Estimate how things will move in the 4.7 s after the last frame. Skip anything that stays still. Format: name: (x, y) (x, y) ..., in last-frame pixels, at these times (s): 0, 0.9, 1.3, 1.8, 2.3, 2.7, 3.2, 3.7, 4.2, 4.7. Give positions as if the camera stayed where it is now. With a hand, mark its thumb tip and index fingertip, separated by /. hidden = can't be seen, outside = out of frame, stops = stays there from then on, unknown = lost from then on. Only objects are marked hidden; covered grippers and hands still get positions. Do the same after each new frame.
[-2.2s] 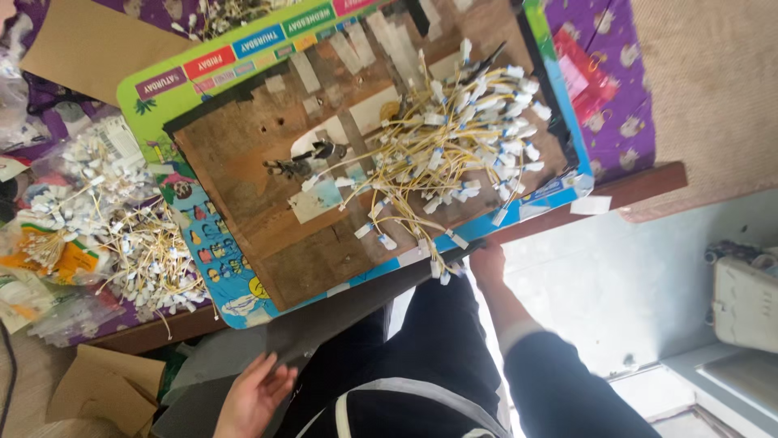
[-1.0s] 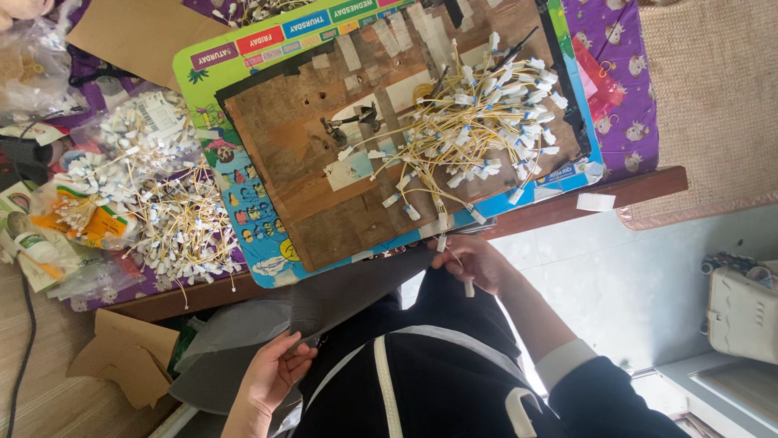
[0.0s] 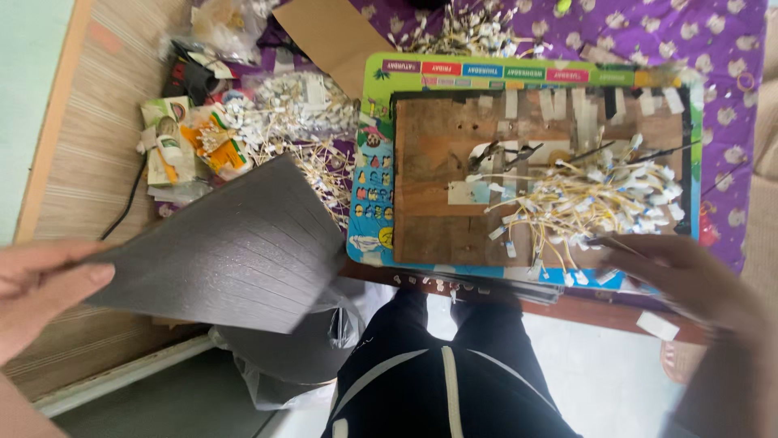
dark gray pre-cut foam sheet: (237, 249) (285, 144) (348, 240) (378, 259) (390, 236) (394, 217) (404, 212) (410, 211) stops
yellow wire with white connectors: hidden (468, 143) (473, 191) (509, 193) (495, 166) (485, 160) (486, 166) stops
left hand: (108, 275)/(122, 256) (175, 134)/(217, 120) (352, 208)/(354, 150) (398, 197)/(411, 176) (426, 173)/(427, 159) (429, 163)/(428, 159) (429, 159)/(429, 158) (427, 165)/(424, 163) (424, 163)/(425, 159) (419, 174)/(408, 166)
right hand: (615, 261)/(601, 242) (428, 190)/(455, 119) (441, 231)/(472, 148) (532, 198)/(528, 181) (501, 168)/(499, 160) (490, 160)/(487, 155) (492, 163)/(489, 158) (498, 165)/(495, 160) stops

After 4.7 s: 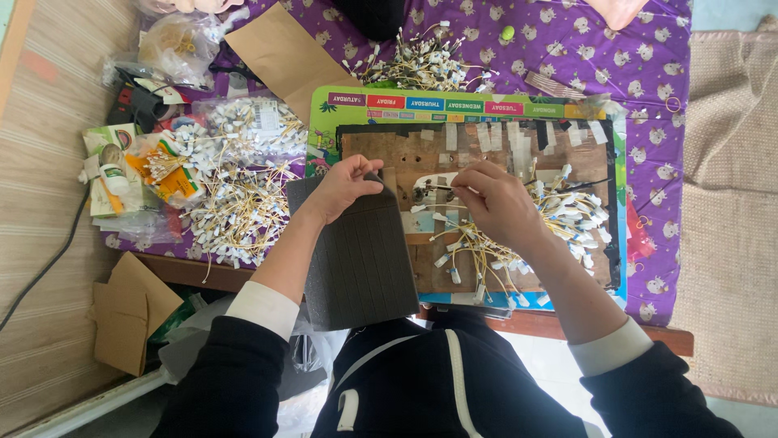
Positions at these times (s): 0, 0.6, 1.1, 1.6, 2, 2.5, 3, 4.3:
yellow wire with white connectors: (449, 187) (451, 187) (463, 188) (459, 188) (454, 186) (456, 183) (454, 186) (477, 192)
small gray foam strip: (374, 179) (380, 159) (461, 204) (462, 204) (450, 193) (448, 190) (447, 182) (471, 192)
left hand: (379, 185)/(367, 175) (389, 165)/(376, 156) (461, 220)/(459, 195) (458, 218)/(462, 219) (448, 204)/(449, 215) (446, 200)/(447, 213) (449, 193)/(444, 226) (457, 188)/(463, 150)
right hand: (458, 188)/(457, 184) (460, 191)/(457, 184) (465, 199)/(458, 154) (447, 201)/(467, 139) (464, 191)/(464, 184) (463, 190)/(463, 182) (462, 187)/(463, 182) (485, 200)/(487, 198)

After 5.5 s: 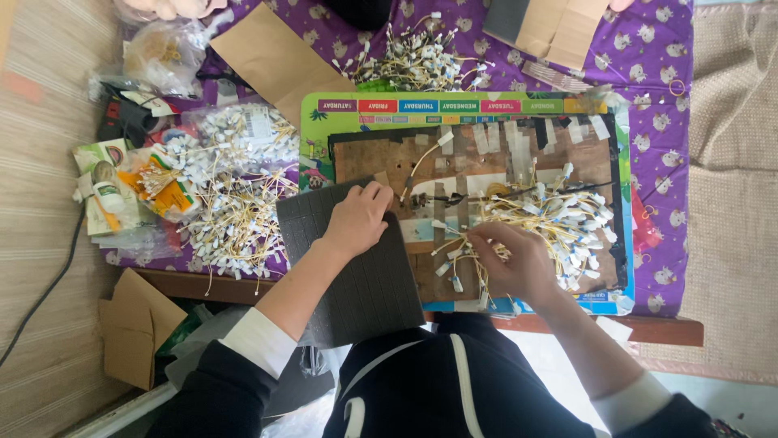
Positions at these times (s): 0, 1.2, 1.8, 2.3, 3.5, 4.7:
yellow wire with white connectors: (472, 237) (438, 196) (445, 195) (447, 194) (451, 197) (464, 204)
small gray foam strip: hidden (388, 196) (439, 208) (440, 206) (445, 198) (463, 205)
left hand: (383, 226)/(382, 203) (400, 197)/(381, 197) (433, 221)/(431, 215) (438, 219)/(433, 214) (438, 201)/(456, 223) (451, 211)/(457, 169)
right hand: (475, 240)/(473, 229) (453, 201)/(435, 191) (457, 203)/(445, 165) (454, 205)/(447, 166) (463, 192)/(464, 184) (479, 210)/(480, 213)

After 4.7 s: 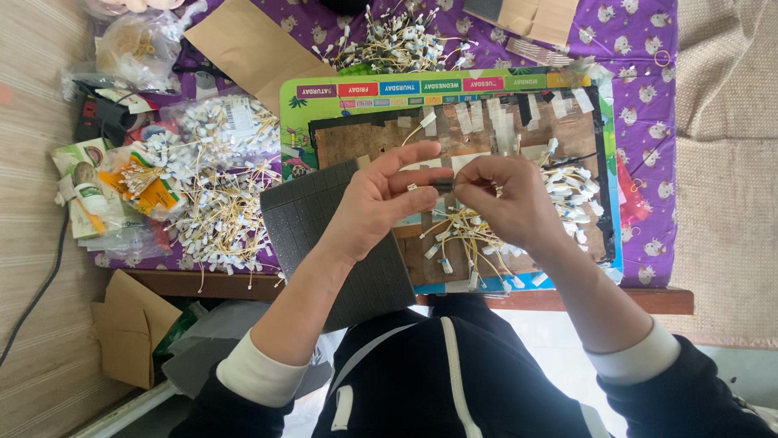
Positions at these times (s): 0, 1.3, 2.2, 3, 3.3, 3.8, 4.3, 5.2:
yellow wire with white connectors: (445, 185) (397, 138) stops
yellow wire with white connectors: hidden (467, 180) (417, 180) (428, 181) (431, 183) (438, 193) (438, 189) (402, 129)
small gray foam strip: (442, 185) (392, 161) stops
small gray foam strip: hidden hidden (398, 204) (422, 191) (425, 179) (436, 199) (433, 189) hidden
left hand: (431, 192)/(436, 150) (375, 231)/(379, 207) (397, 218)/(385, 212) (423, 192)/(417, 199) (422, 185)/(424, 202) (422, 187)/(437, 180) (410, 180)/(426, 157) (394, 121)/(395, 110)
right hand: (461, 190)/(462, 194) (477, 185)/(477, 181) (425, 183)/(424, 180) (446, 189)/(441, 170) (441, 184)/(442, 177) (448, 190)/(447, 182) (451, 199)/(451, 194) (501, 126)/(498, 123)

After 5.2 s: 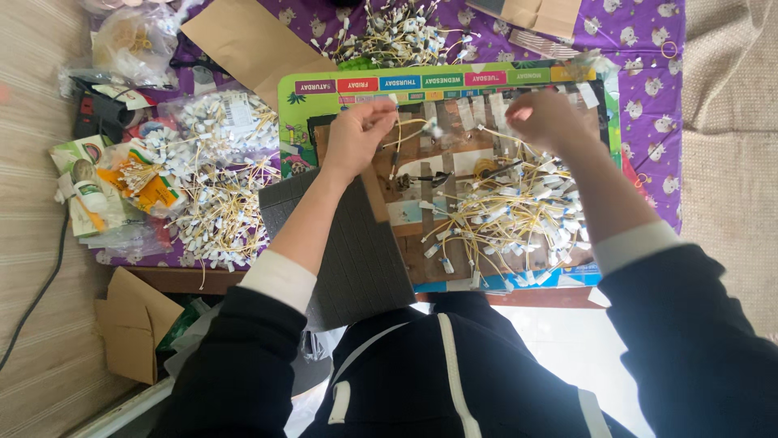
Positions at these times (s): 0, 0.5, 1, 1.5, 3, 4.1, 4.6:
yellow wire with white connectors: (508, 134) (503, 85) (422, 172) (427, 174) (438, 189) (399, 136) (403, 135)
small gray foam strip: hidden hidden (391, 224) (425, 189) (434, 190) (379, 141) hidden
left hand: (396, 115)/(396, 103) (380, 245)/(387, 218) (393, 243)/(386, 225) (423, 203)/(417, 198) (442, 200)/(435, 169) (388, 147)/(387, 124) (384, 245)/(387, 218)
right hand: (506, 119)/(503, 115) (505, 100)/(504, 96) (428, 173)/(427, 167) (441, 181)/(441, 167) (452, 191)/(453, 185) (531, 184)/(527, 181) (503, 201)/(499, 198)

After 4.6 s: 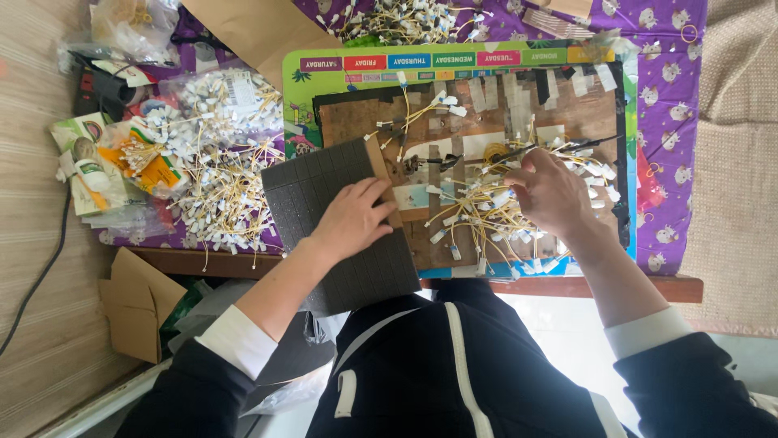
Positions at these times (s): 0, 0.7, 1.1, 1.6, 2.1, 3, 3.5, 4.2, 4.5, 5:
yellow wire with white connectors: (508, 170) (457, 164) (433, 161) (437, 159) (441, 161) (451, 166) (460, 180) (389, 101) (365, 100) (365, 100)
yellow wire with white connectors: hidden hidden hidden hidden hidden hidden hidden hidden (499, 179) (474, 164)
small gray foam strip: hidden hidden (414, 227) (434, 170) (433, 154) (445, 162) (456, 180) (393, 136) (370, 119) (370, 119)
left hand: (388, 229)/(392, 202) (394, 247)/(400, 233) (416, 236)/(403, 220) (430, 182)/(424, 182) (437, 164)/(428, 176) (436, 161)/(443, 141) (456, 197)/(458, 141) (378, 98)/(381, 86) (363, 180)/(382, 164) (348, 166)/(357, 145)
right hand: (512, 186)/(507, 183) (468, 170)/(463, 162) (441, 165)/(435, 159) (448, 169)/(442, 142) (448, 167)/(450, 156) (468, 176)/(465, 166) (474, 181)/(472, 187) (509, 176)/(505, 175) (498, 187)/(498, 180) (481, 165)/(475, 160)

